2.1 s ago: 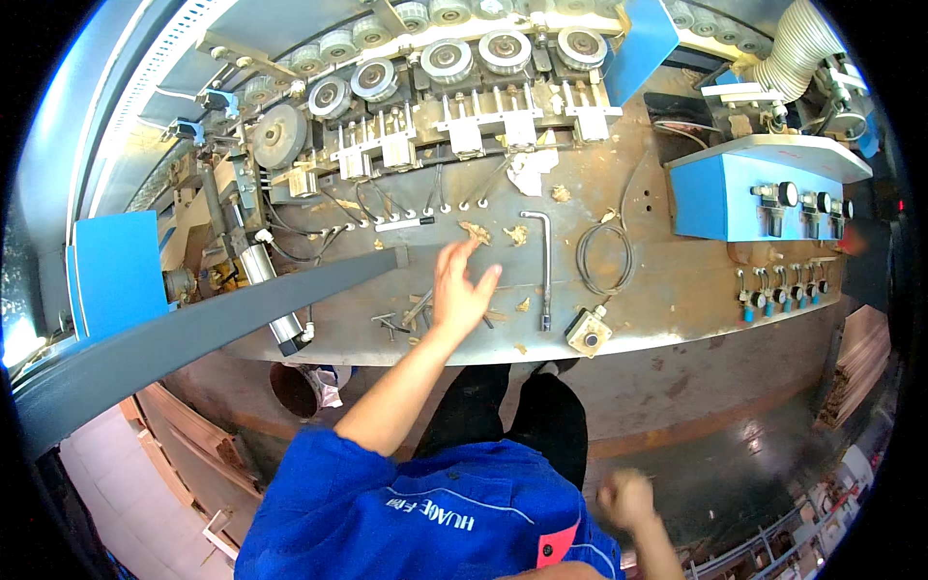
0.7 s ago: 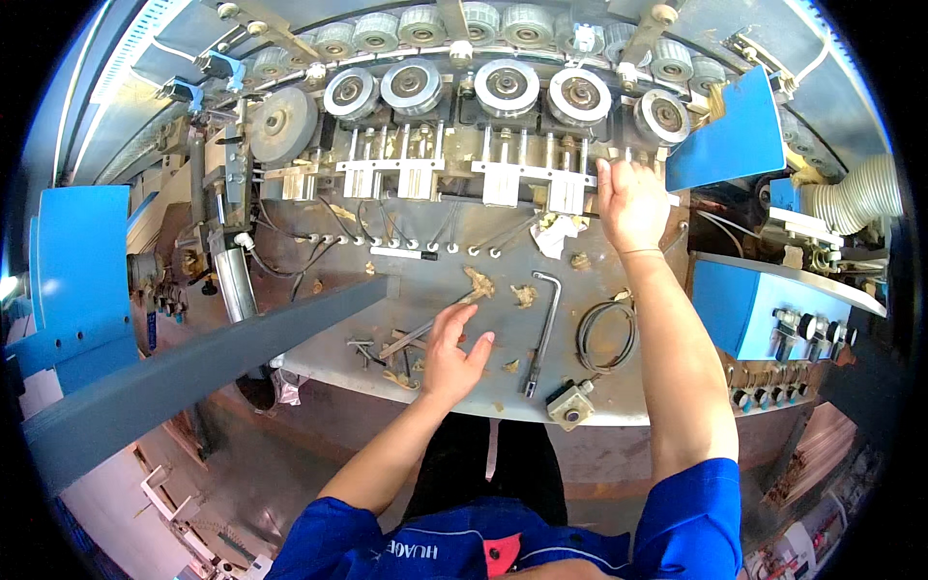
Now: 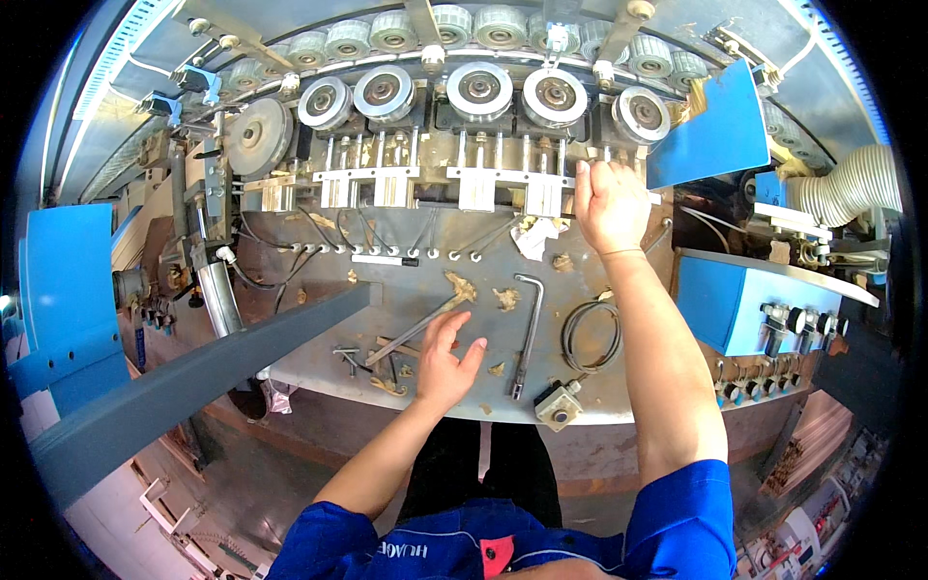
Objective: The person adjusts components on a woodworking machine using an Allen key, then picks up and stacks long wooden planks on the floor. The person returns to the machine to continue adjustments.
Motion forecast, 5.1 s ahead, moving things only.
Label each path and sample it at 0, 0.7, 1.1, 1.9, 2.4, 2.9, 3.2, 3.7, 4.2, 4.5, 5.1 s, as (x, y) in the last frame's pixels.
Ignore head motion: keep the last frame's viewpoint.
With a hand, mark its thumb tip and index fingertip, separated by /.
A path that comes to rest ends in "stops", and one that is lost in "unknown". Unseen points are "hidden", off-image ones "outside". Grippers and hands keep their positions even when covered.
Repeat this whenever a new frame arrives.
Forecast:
left hand: (482, 343)/(468, 314) (483, 345)/(468, 316) (473, 281)/(454, 243) (486, 160)/(430, 103) (501, 116)/(485, 45) (488, 124)/(492, 71) (490, 119)/(488, 72) (498, 108)/(504, 60) (482, 146)/(468, 149) (482, 142)/(468, 150) (508, 360)/(497, 323)

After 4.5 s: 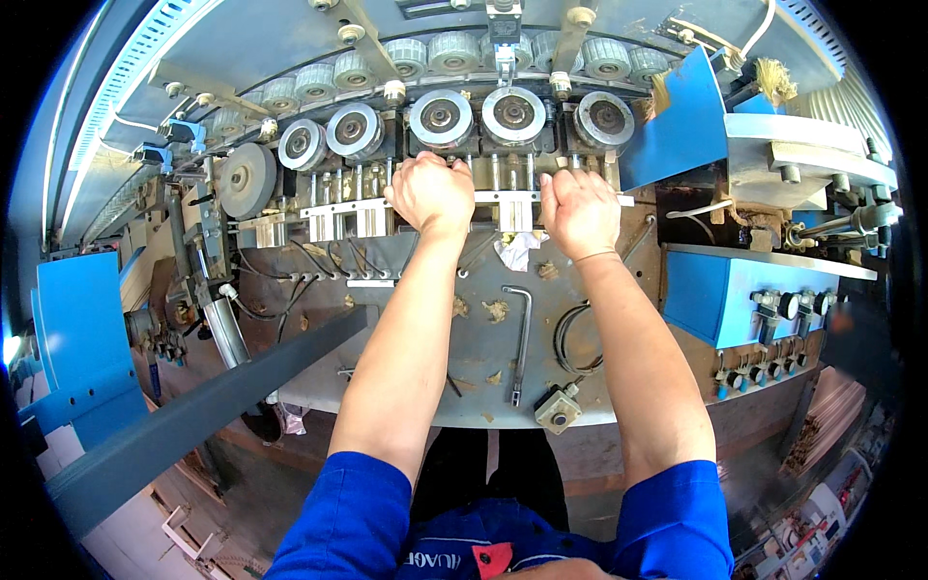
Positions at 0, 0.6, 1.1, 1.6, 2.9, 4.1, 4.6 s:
left hand: (453, 164)/(441, 173) (496, 370)/(483, 336) (446, 478)/(444, 448) (526, 493)/(518, 471) (830, 402)/(828, 384) unknown
right hand: (545, 181)/(560, 194) (544, 179)/(558, 190) (555, 459)/(565, 459) (588, 545)/(582, 546) (780, 460)/(774, 462) (865, 347)/(863, 350) unknown

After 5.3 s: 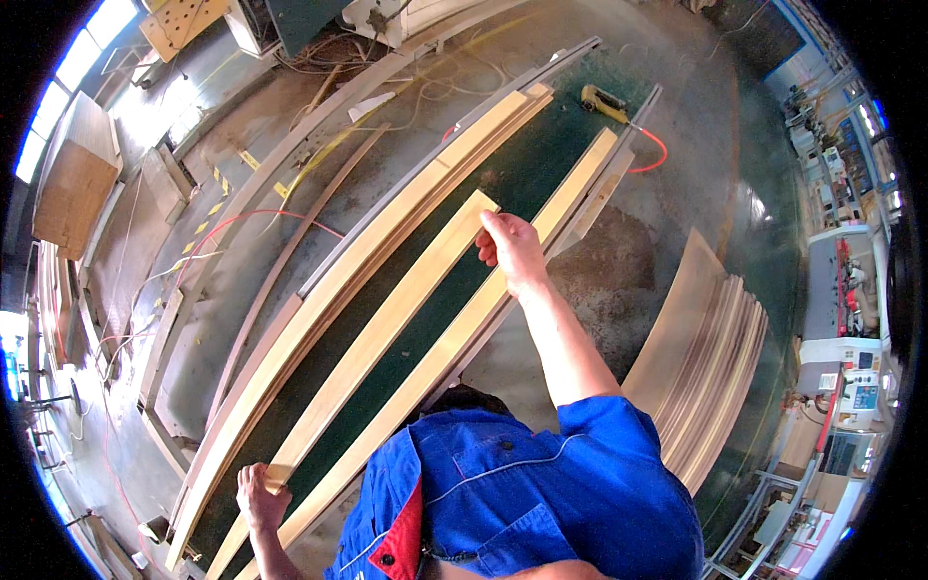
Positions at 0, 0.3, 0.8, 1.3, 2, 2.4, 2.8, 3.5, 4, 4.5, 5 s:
long wooden plank, one yellow face and one brown face: (355, 358) (356, 355) (358, 369) (365, 369) (343, 394) (329, 430) (319, 440) (287, 478) (294, 466) (376, 392) (397, 366)
left hand: (280, 491)/(265, 472) (282, 495)/(265, 473) (283, 490)/(267, 475) (286, 491)/(271, 475) (322, 450)/(305, 431) (273, 468)/(253, 488) (270, 495)/(275, 485) (208, 567)/(208, 563) (199, 577)/(198, 573) (213, 555)/(207, 534) (214, 530)/(203, 536)
right hand: (483, 214)/(484, 233) (479, 217)/(485, 241) (486, 223)/(491, 244) (507, 211)/(505, 239) (454, 302)/(431, 295) (532, 156)/(517, 163) (472, 235)/(448, 232) (421, 306)/(427, 285) (422, 281)/(432, 262) (560, 191)/(548, 192) (450, 307)/(447, 297)

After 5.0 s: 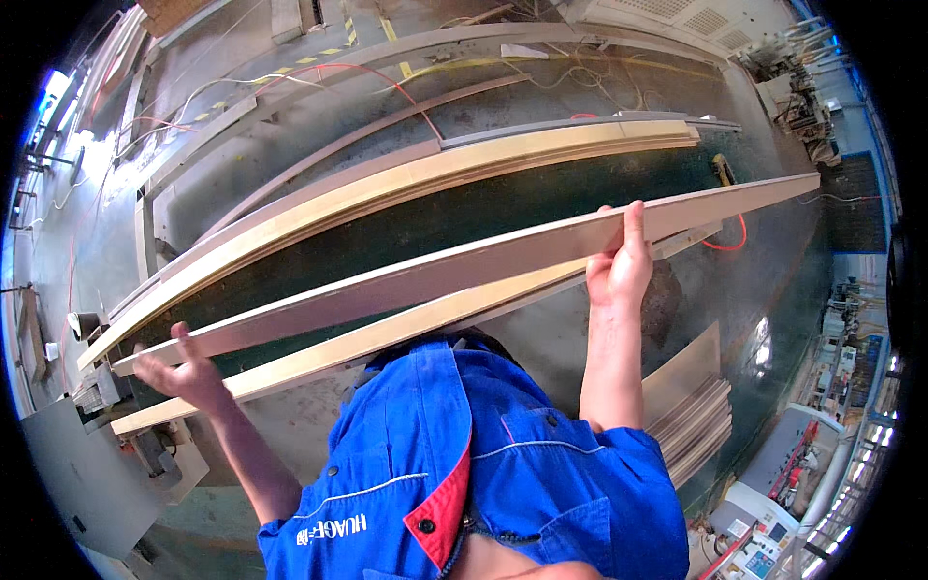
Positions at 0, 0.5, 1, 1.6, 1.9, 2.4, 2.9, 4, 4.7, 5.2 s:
long wooden plank, one yellow face and one brown face: (486, 261) (499, 274) (493, 260) (464, 274) (463, 277) (420, 297) (293, 287) stops
left hand: (187, 318)/(164, 319) (402, 271)/(389, 280) (347, 338)/(324, 308) (323, 355)/(301, 335) (332, 356)/(317, 329) (338, 353)/(323, 337) (332, 426)/(296, 407) (241, 512)/(218, 505) (110, 410)/(124, 404) (115, 381)/(131, 388)
right hand: (648, 214)/(638, 209) (662, 239)/(650, 224) (648, 227)/(637, 228) (577, 239)/(562, 250) (561, 250)/(556, 274) (557, 235)/(551, 250) (513, 302)/(501, 309) (361, 405)/(367, 406) (281, 400)/(284, 402) (312, 496)/(311, 500)

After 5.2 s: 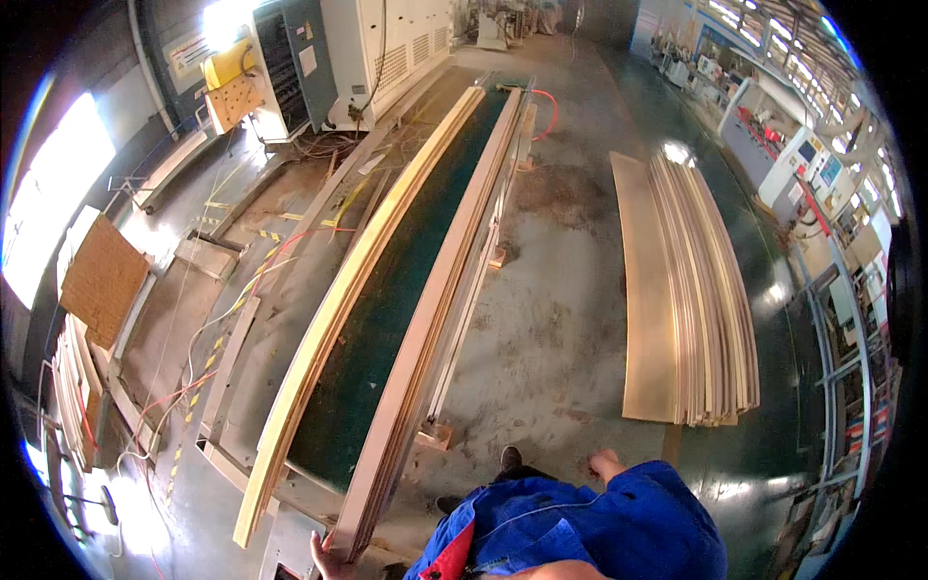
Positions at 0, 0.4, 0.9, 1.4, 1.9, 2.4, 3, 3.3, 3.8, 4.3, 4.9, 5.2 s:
long wooden plank, one yellow face and one brown face: (439, 283) (446, 278) (437, 275) (526, 324) (624, 352) (620, 317) (676, 323) (696, 325) (690, 296) (694, 277) (657, 309) (646, 333)
bundle of long wooden planks: (448, 286) (453, 282) (448, 279) (543, 333) (644, 360) (649, 322) (701, 323) (718, 324) (711, 287) (714, 265) (688, 302) (679, 329)
left hand: (316, 534)/(342, 531) (341, 523)/(355, 522) (365, 526)/(382, 524) (545, 538)/(553, 532) (647, 451)/(633, 464) (657, 326)/(650, 335) (707, 348)/(704, 358) (713, 352)/(708, 363) (692, 307)/(691, 320) (694, 286)/(695, 298) (677, 291)/(674, 301) (675, 310)/(670, 319)
right hand: (587, 460)/(591, 465) (539, 455)/(543, 457) (528, 474)/(532, 480) (548, 535)/(535, 518) (693, 525)/(682, 502) (717, 553)/(712, 540) (699, 572)/(703, 566) (687, 575)/(689, 575) (683, 508)/(683, 518) (706, 458)/(704, 471) (679, 428)/(680, 440) (677, 420)/(677, 435)

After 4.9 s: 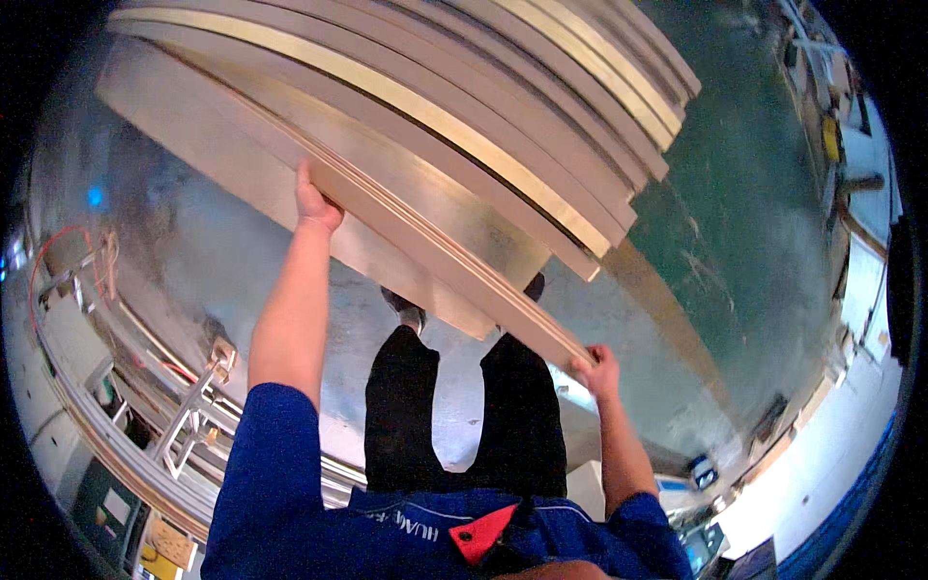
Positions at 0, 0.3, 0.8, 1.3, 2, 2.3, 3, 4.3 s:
long wooden plank, one yellow face and one brown face: (334, 181) (393, 182) (397, 174) hidden hidden hidden hidden hidden
bundle of long wooden planks: (336, 177) (403, 177) (402, 174) (331, 104) (331, 104) (331, 104) hidden hidden
left hand: (303, 159)/(330, 150) (352, 152)/(369, 150) (367, 143)/(377, 145) (374, 222)/(370, 221) (340, 309)/(320, 270) (479, 378)/(462, 351) (651, 393)/(645, 376) (756, 405)/(756, 396)
right hand: (571, 364)/(589, 354) (562, 304)/(584, 290) (550, 284)/(551, 276) (547, 327)/(552, 323) (482, 483)/(482, 483) (503, 478)/(506, 476) (579, 500)/(576, 498) (710, 482)/(706, 480)

